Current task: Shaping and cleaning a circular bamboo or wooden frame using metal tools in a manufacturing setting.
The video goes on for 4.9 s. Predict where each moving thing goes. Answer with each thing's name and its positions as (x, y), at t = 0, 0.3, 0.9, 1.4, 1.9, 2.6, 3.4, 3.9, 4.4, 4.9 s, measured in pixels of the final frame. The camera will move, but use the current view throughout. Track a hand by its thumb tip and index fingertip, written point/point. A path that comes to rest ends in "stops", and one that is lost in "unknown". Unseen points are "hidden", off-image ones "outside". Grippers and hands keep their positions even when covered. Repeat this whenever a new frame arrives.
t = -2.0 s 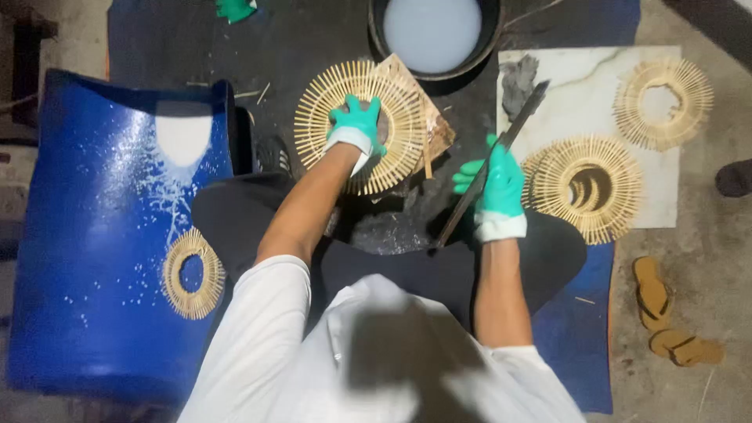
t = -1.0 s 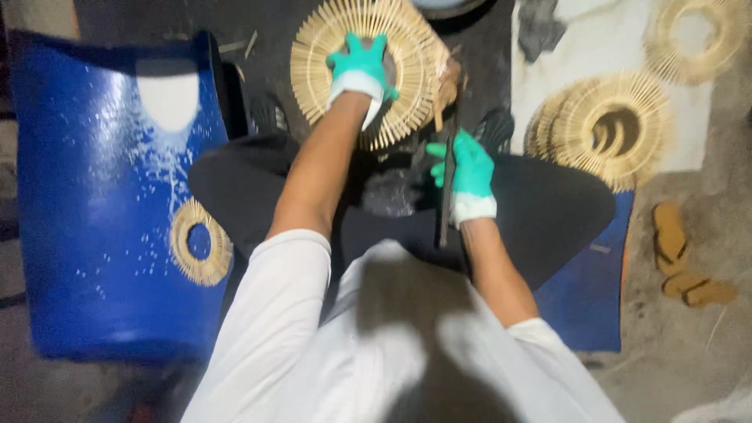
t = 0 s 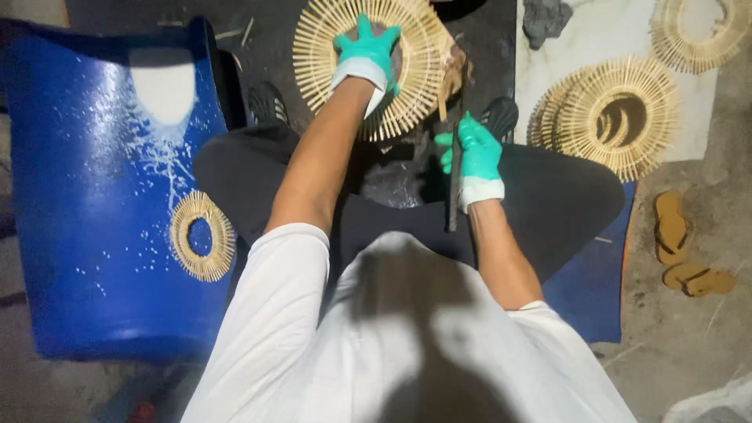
left hand: (395, 95)/(399, 29) (397, 87)/(399, 34) (395, 92)/(407, 42) (402, 92)/(401, 27) (401, 99)/(410, 34) (405, 94)/(412, 42) (409, 90)/(409, 38) (408, 92)/(404, 27) (410, 83)/(409, 35) (407, 88)/(412, 38)

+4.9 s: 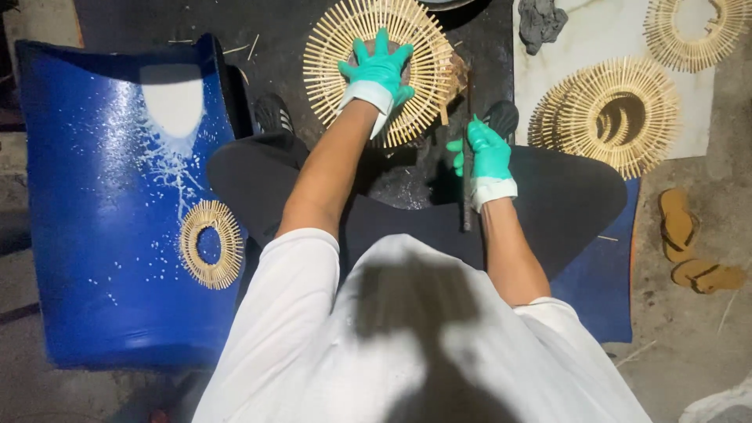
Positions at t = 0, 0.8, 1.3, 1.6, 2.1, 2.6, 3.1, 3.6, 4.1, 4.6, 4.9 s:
long dark metal blade: (466, 147) (460, 167) (454, 165) (459, 162) (460, 158) (457, 158) (465, 156) stops
left hand: (408, 98)/(411, 49) (407, 96)/(408, 47) (407, 95)/(408, 57) (405, 95)/(403, 46) (403, 101)/(408, 55) (409, 95)/(400, 39) (407, 99)/(406, 41) (405, 107)/(410, 52) (408, 95)/(397, 38) (405, 101)/(404, 43) (410, 96)/(408, 51)
right hand: (467, 128)/(462, 119) (462, 145)/(454, 147) (463, 142)/(456, 141) (461, 139)/(453, 133) (464, 136)/(459, 128) (463, 137)/(456, 131) (467, 134)/(460, 126) stops

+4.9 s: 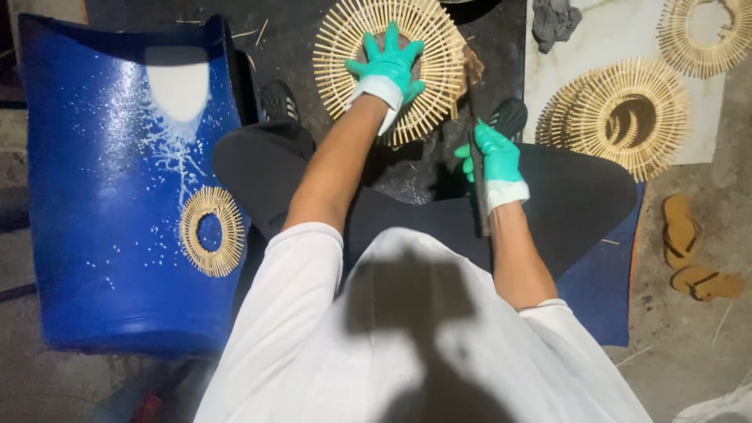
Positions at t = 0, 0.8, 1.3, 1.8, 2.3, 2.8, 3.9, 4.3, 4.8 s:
left hand: (421, 92)/(420, 46) (413, 100)/(415, 40) (415, 93)/(408, 35) (412, 99)/(413, 39) (414, 92)/(413, 43) (414, 97)/(410, 37) (416, 92)/(412, 37) (414, 95)/(417, 40) (417, 91)/(410, 33)

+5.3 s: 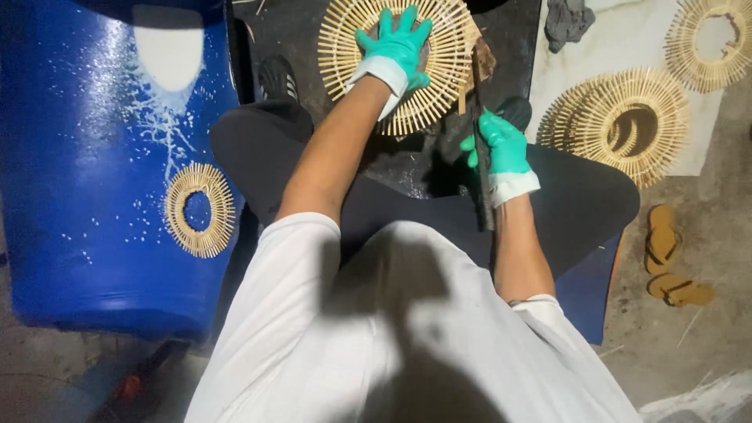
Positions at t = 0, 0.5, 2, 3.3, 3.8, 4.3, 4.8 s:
left hand: (424, 88)/(430, 25) (425, 84)/(435, 31) (423, 90)/(429, 22) (436, 68)/outside (430, 76)/(428, 6) (429, 80)/(425, 10) (424, 84)/(432, 12)

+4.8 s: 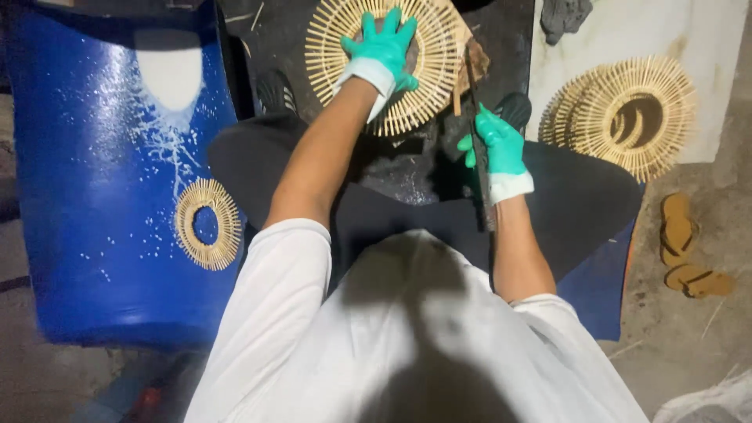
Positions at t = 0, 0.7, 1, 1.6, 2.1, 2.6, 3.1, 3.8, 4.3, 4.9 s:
long dark metal blade: (479, 141) (475, 140) (477, 140) (476, 138) (478, 143) (469, 141) (474, 146) (454, 134) (465, 131) (481, 131)
spoked bamboo ring: (383, 55) (377, 55) (375, 58) (372, 58) (372, 62) (379, 57) (401, 59) (389, 63) (369, 71) (363, 81)
left hand: (412, 91)/(415, 19) (419, 87)/(421, 25) (414, 92)/(424, 31) (415, 88)/(415, 18) (417, 83)/(412, 14) (413, 87)/(417, 27) (410, 93)/(416, 20) (421, 74)/(398, 7) (409, 78)/(388, 16) (392, 72)/(369, 29)
right hand: (481, 118)/(475, 105) (480, 119)/(476, 106) (481, 119)/(478, 106) (484, 118)/(477, 111) (479, 120)/(472, 114) (480, 118)/(472, 110) (475, 119)/(468, 109) (465, 112)/(457, 104) (471, 103)/(461, 98) (491, 95)/(479, 101)

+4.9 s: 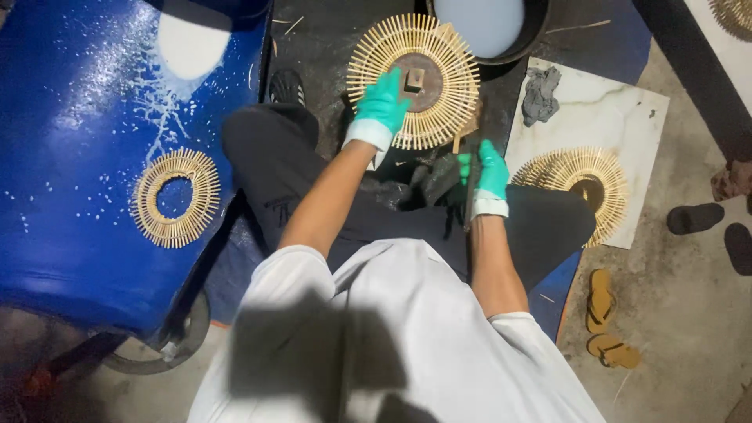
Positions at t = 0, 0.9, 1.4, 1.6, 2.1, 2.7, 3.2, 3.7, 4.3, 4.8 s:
long dark metal blade: (474, 170) (604, 101) (594, 60) (590, 42) (576, 76) (568, 238) (586, 179) (568, 181) (497, 202) (513, 202)
spoked bamboo ring: (414, 81) (429, 62) (580, 92) (664, 129) (660, 224) stops
spoked bamboo ring: (175, 197) (175, 197) hidden hidden hidden (222, 110) (231, 122) (233, 71) (441, 82) (462, 48)
left hand: (404, 107)/(394, 66) (361, 94)/(360, 82) (439, 90)/(440, 74) (492, 74)/(494, 71) (508, 112)/(513, 92) (225, 72)/(203, 57) (280, 144)/(243, 121) (210, 60)/(204, 41) (362, 34)/(397, 42) (418, 44)/(412, 24)
right hand: (487, 141)/(475, 145) (618, 93)/(617, 73) (585, 118)/(588, 102) (564, 78)/(570, 59) (569, 94)/(570, 78) (590, 209)/(579, 207) (594, 162)/(584, 161) (583, 150)/(564, 149) (511, 155)/(502, 138) (567, 157)/(578, 143)

